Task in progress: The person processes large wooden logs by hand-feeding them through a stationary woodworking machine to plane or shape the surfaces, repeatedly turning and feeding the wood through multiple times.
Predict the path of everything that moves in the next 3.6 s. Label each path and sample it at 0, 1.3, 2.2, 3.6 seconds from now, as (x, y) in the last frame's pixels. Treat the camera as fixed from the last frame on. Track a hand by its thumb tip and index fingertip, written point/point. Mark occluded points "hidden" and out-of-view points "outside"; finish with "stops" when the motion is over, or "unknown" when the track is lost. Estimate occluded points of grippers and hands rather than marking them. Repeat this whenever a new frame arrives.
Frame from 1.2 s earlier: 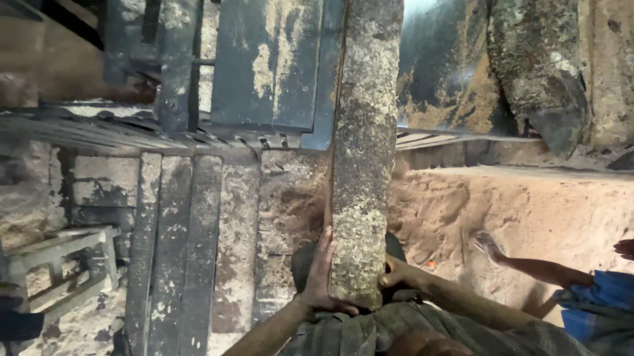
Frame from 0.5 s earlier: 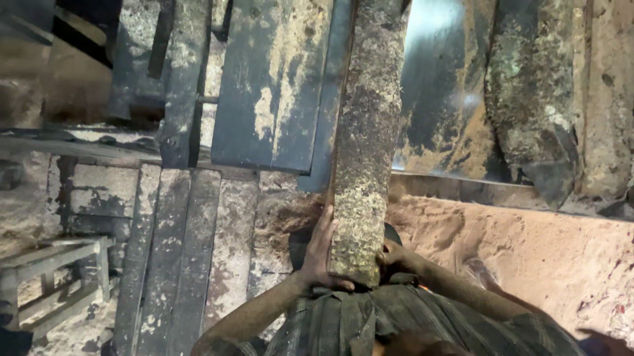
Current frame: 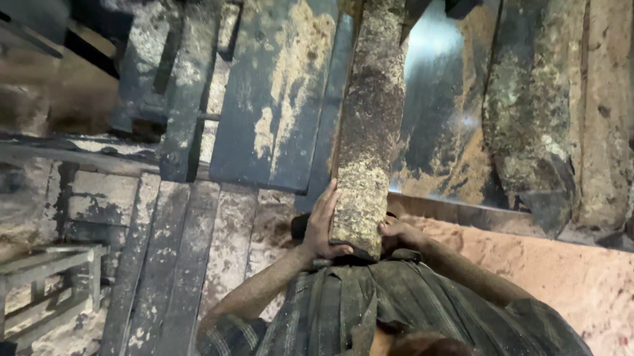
long bark-covered log: (371, 127) (371, 69) (356, 9) hidden
left hand: (351, 248)/(336, 190) (335, 78)/(328, 56) outside (293, 208)/(296, 201)
right hand: (384, 229)/(359, 227) (395, 125)/(381, 121) (375, 165)/(383, 151) (304, 162)/(314, 132)

